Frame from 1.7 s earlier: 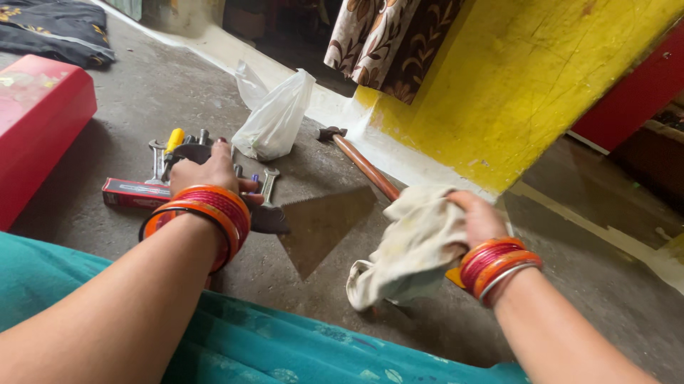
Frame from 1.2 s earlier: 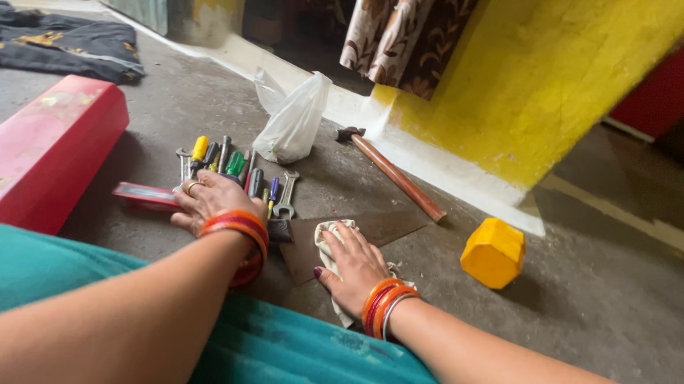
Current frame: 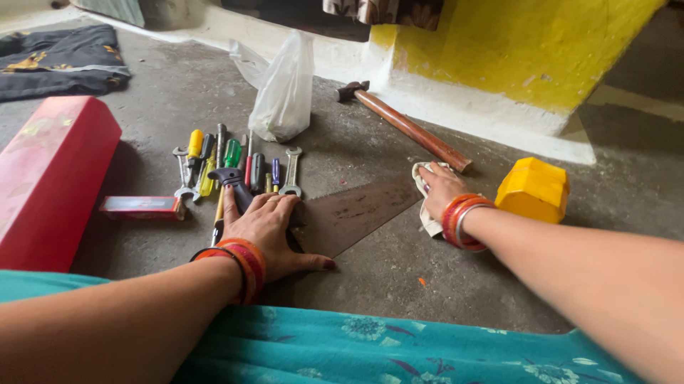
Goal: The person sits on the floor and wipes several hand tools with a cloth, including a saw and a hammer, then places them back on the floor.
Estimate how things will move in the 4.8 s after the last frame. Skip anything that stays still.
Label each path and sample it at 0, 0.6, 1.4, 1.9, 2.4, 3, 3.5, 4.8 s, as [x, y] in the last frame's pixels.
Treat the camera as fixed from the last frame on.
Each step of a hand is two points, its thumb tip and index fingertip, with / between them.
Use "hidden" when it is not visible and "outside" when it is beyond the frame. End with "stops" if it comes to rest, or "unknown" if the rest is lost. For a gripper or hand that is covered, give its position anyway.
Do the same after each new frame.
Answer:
hand saw with black handle: [326, 219] [325, 219] [335, 212] [332, 219] [319, 217] [329, 220] [339, 208] [337, 203]
off-white cloth rag: [430, 201] [379, 245] [336, 264] [442, 216] [351, 255] [403, 233] [339, 239] [332, 255]
left hand: [332, 269]/[294, 197] [326, 278]/[289, 194] [322, 276]/[291, 194] [326, 277]/[291, 191] [323, 276]/[288, 193] [327, 272]/[290, 190] [320, 267]/[291, 195] [308, 257]/[292, 196]
right hand: [429, 191]/[421, 167] [362, 256]/[353, 207] [342, 256]/[317, 220] [440, 203]/[435, 187] [347, 234]/[336, 202] [383, 218]/[384, 202] [324, 238]/[310, 217] [305, 218]/[306, 211]

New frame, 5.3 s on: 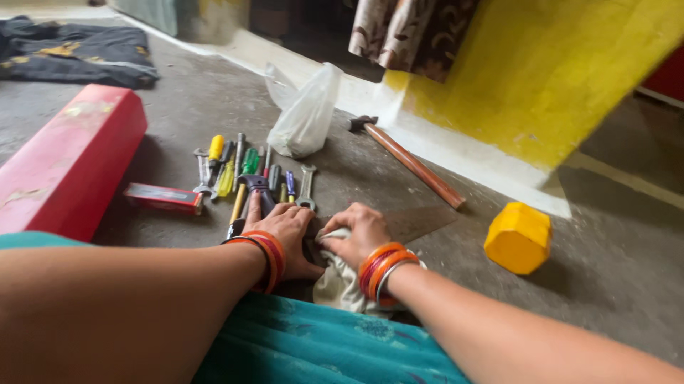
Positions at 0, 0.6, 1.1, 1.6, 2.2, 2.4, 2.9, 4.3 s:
hand saw with black handle: [342, 229] [343, 242] [340, 243] [341, 241] [341, 240] [339, 244] [349, 241] [338, 242]
off-white cloth rag: [342, 277] [385, 290] [413, 277] [409, 269] [417, 265] [448, 257] [396, 290] [424, 261]
left hand: [324, 276]/[310, 217] [333, 292]/[308, 214] [331, 295]/[307, 218] [331, 293]/[309, 218] [331, 291]/[309, 215] [328, 294]/[311, 220] [320, 290]/[308, 224] [329, 291]/[308, 218]
right hand: [326, 244]/[331, 236] [371, 249]/[366, 241] [414, 240]/[400, 232] [400, 238]/[412, 233] [418, 227]/[412, 220] [444, 222]/[441, 217] [328, 252]/[320, 242] [428, 230]/[414, 220]

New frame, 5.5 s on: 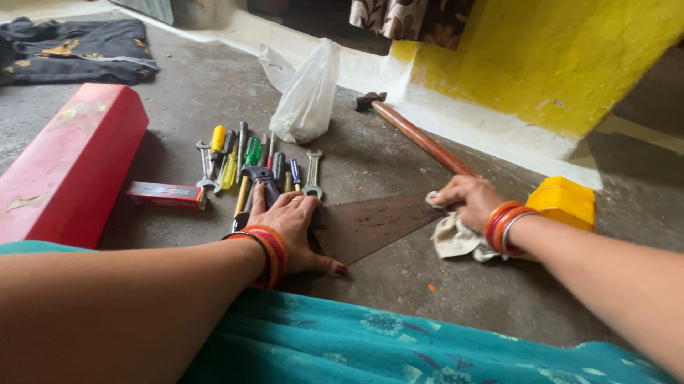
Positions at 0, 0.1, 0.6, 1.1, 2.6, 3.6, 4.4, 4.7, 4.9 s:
hand saw with black handle: [347, 226] [347, 227] [358, 220] [348, 230] [367, 199] [410, 216] [352, 175] [346, 197] [341, 201]
off-white cloth rag: [455, 235] [466, 229] [413, 260] [461, 231] [460, 294] [457, 286] [475, 258] [471, 242] [486, 255]
left hand: [342, 278]/[315, 207] [342, 279]/[314, 210] [342, 275]/[317, 206] [343, 279]/[316, 208] [332, 184]/[324, 155] [368, 200]/[377, 188] [290, 156]/[291, 193] [312, 211]/[284, 212] [305, 213]/[275, 212]
right hand: [461, 209]/[433, 202] [463, 201]/[443, 191] [346, 243]/[337, 220] [463, 203]/[446, 195] [451, 276]/[433, 253] [479, 265]/[485, 251] [473, 241]/[502, 222] [453, 207]/[450, 184] [458, 210]/[454, 192]

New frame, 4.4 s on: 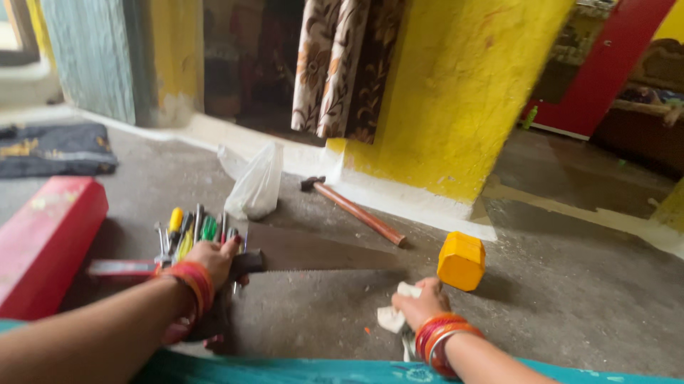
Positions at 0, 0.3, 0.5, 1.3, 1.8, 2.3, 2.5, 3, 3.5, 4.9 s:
hand saw with black handle: [294, 252] [288, 272] [284, 275] [285, 283] [265, 272] [255, 272] [253, 269] [278, 274] [267, 282] [267, 281]
off-white cloth rag: [401, 318] [395, 303] [410, 315] [367, 315] [311, 315] [310, 311] [308, 305] [337, 246] [285, 266] [291, 279]
left hand: [240, 239]/[241, 270] [258, 286]/[234, 289] [252, 288]/[225, 289] [240, 306]/[220, 281] [243, 302]/[225, 279] [234, 297]/[227, 279] [235, 298]/[231, 270] [226, 304]/[224, 279] [223, 307]/[224, 280] [207, 286]/[195, 271]
right hand: [397, 303]/[419, 285] [378, 275]/[376, 255] [385, 277]/[382, 261] [362, 288]/[359, 280] [274, 283]/[270, 275] [268, 270]/[264, 264] [263, 269]/[265, 263] [316, 226]/[302, 209] [276, 271]/[270, 262] [281, 277]/[285, 258]

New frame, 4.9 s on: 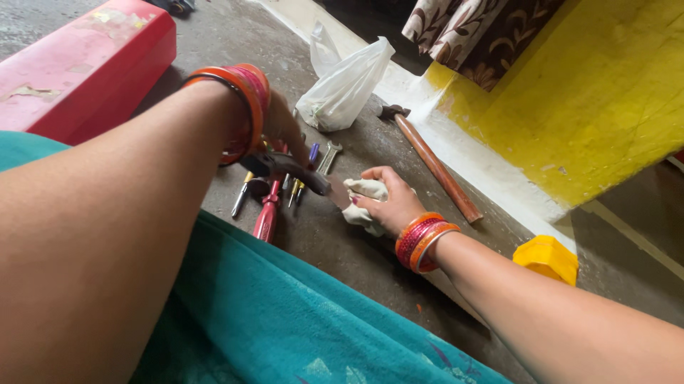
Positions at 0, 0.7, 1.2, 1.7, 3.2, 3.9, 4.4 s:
hand saw with black handle: [344, 197] [398, 155] [391, 156] [393, 152] [424, 132] [387, 145] [369, 139]
off-white cloth rag: [363, 205] [413, 133] [396, 95] [398, 77] [448, 67] [475, 74] [369, 167]
left hand: [281, 174]/[267, 151] [315, 17]/[318, 15] [305, 5]/[304, 6] [304, 4]/[305, 6] [322, 64]/[307, 49] [312, 91]/[306, 66] [310, 106]/[294, 80]
right hand: [354, 198]/[363, 178] [415, 123]/[420, 108] [404, 76]/[404, 57] [406, 55]/[413, 40] [436, 82]/[415, 38] outside [379, 137]/[390, 89]

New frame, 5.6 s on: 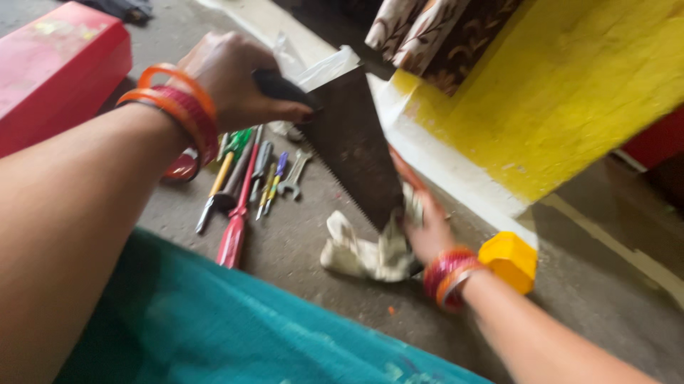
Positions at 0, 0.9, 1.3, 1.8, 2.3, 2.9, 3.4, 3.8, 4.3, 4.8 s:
hand saw with black handle: [347, 144] [349, 136] [335, 108] [322, 75] [351, 127] [360, 154] [360, 175] [355, 159] [360, 158] [357, 146]
off-white cloth rag: [376, 247] [393, 258] [422, 246] [536, 216] [439, 288] [474, 187] [362, 136] [392, 201] [424, 259] [420, 240]
left hand: [306, 115]/[273, 89] [299, 117]/[267, 100] [282, 90]/[250, 84] [267, 64]/[232, 65] [305, 104]/[277, 104] [306, 123]/[263, 131] [307, 135]/[282, 127] [308, 138]/[283, 124] [308, 136]/[282, 119] [309, 125]/[286, 111]
right hand: [399, 216]/[408, 193] [423, 197]/[435, 198] [486, 232]/[490, 230] [645, 165]/[631, 164] [455, 249]/[469, 230] [474, 167]/[499, 147] [357, 93]/[352, 90] [384, 176]/[383, 165] [417, 239]/[413, 223] [402, 117]/[400, 114]

